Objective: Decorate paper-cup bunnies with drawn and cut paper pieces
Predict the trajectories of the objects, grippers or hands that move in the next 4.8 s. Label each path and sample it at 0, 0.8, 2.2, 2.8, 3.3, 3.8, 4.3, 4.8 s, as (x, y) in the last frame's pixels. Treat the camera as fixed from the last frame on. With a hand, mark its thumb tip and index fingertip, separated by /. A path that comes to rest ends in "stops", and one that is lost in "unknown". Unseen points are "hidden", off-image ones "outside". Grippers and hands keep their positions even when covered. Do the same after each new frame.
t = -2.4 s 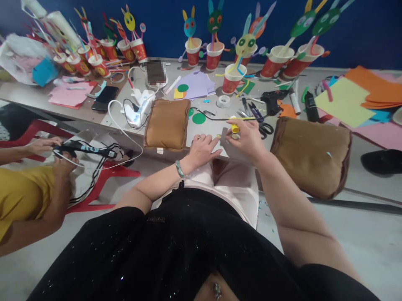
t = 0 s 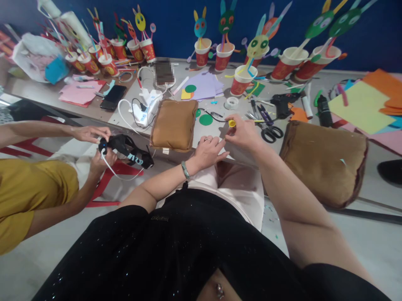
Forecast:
yellow glue tube: (232, 123) (234, 128) (237, 129) (228, 129) (236, 128) (238, 125) (241, 128) (237, 128)
right hand: (226, 135)/(222, 121) (228, 137)/(224, 124) (229, 137)/(224, 125) (227, 137)/(219, 130) (230, 134)/(226, 124) (228, 133)/(229, 119) (230, 130)/(229, 129) (229, 130)/(228, 130)

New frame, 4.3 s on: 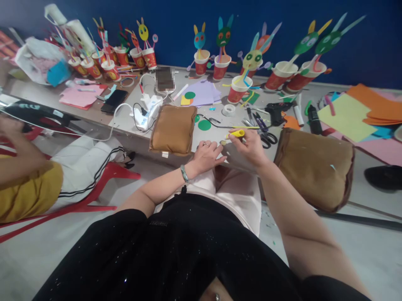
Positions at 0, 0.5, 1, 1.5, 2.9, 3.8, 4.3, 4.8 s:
yellow glue tube: (238, 134) (234, 134) (233, 135) (233, 138) (351, 176) (327, 95) (322, 90) (324, 91)
left hand: (227, 156)/(220, 147) (227, 157)/(221, 146) (226, 156)/(220, 147) (226, 156)/(220, 148) (219, 154)/(218, 144) (216, 145)/(216, 142) stops
right hand: (228, 135)/(227, 134) (227, 135)/(226, 135) (224, 137)/(224, 137) (226, 139)/(227, 139) (330, 169)/(325, 167) (311, 99)/(315, 103) (306, 97)/(313, 99) unknown

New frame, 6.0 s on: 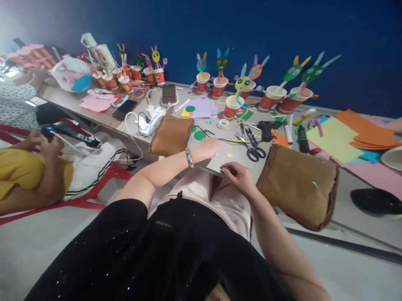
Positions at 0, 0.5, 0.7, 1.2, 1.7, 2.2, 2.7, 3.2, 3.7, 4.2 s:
small pale yellow paper circle: (217, 153) hidden hidden hidden (231, 139) (229, 143) (236, 139) (237, 133) (236, 137) (234, 136)
short yellow straw piece: hidden hidden hidden hidden (241, 142) (232, 143) (238, 141) (238, 137) stops
left hand: (212, 147)/(214, 149) (215, 147)/(217, 151) (215, 148)/(217, 152) (215, 149)/(213, 151) (235, 143)/(229, 144) (232, 146)/(230, 147) (237, 138)/(233, 139) (240, 138)/(233, 136) (238, 136)/(231, 135) (236, 137)/(230, 137)
right hand: (222, 168)/(220, 168) (223, 169)/(222, 169) (223, 170)/(222, 170) (230, 162)/(232, 165) (237, 145)/(243, 141) (227, 143)/(232, 143) (237, 132)/(247, 138) (239, 131)/(244, 138) (237, 131)/(242, 138) (232, 134)/(241, 137)

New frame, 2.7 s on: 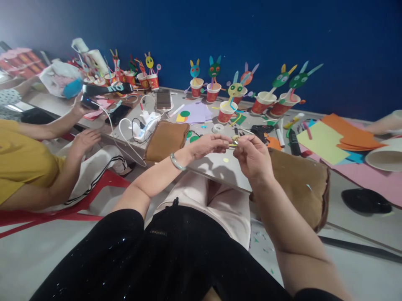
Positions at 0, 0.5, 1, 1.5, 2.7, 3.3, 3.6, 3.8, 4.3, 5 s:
small pale yellow paper circle: (232, 145) (233, 139) (232, 143) (230, 141) (229, 121) (212, 109) (214, 108) stops
short yellow straw piece: (234, 146) (234, 142) (233, 145) (232, 142) (231, 123) (217, 109) (218, 108) (218, 110) stops
left hand: (233, 144)/(229, 144) (236, 143)/(229, 141) (234, 141)/(227, 140) (231, 142)/(225, 142) (229, 126)/(225, 126) (213, 114)/(212, 106) (215, 115)/(216, 108) (213, 116)/(216, 109) (214, 117)/(216, 109) (216, 113)/(216, 109)
right hand: (233, 137)/(243, 143) (235, 137)/(240, 143) (233, 137)/(238, 143) (228, 139)/(236, 142) (225, 122)/(233, 126) (221, 108)/(227, 110) (216, 106)/(223, 109) (213, 106)/(220, 111) (213, 109)/(220, 110) (212, 115)/(216, 111)

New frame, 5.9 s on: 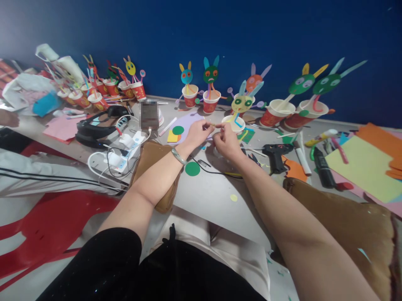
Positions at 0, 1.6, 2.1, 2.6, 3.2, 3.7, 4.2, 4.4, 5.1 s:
right hand: (212, 139)/(214, 128) (265, 113)/(258, 77) unknown

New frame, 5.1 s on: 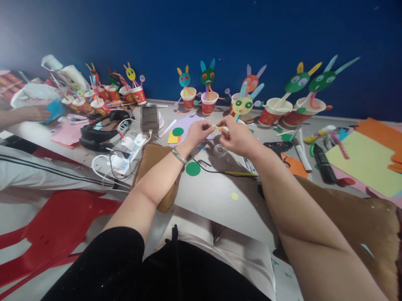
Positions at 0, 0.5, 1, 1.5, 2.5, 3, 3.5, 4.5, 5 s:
left hand: (213, 128)/(210, 133) (213, 129)/(209, 133) (213, 131)/(210, 134) (213, 130)/(209, 133) (213, 130)/(213, 133) (214, 130)/(213, 132) (214, 133)/(212, 132) (209, 133)/(213, 126) (219, 123)/(221, 114)
right hand: (221, 138)/(215, 126) (220, 140)/(213, 128) (219, 141)/(213, 127) (219, 140)/(214, 127) (215, 142)/(210, 119) (215, 142)/(209, 119) (218, 138)/(212, 119) (238, 129)/(237, 114) (242, 196)/(245, 198)

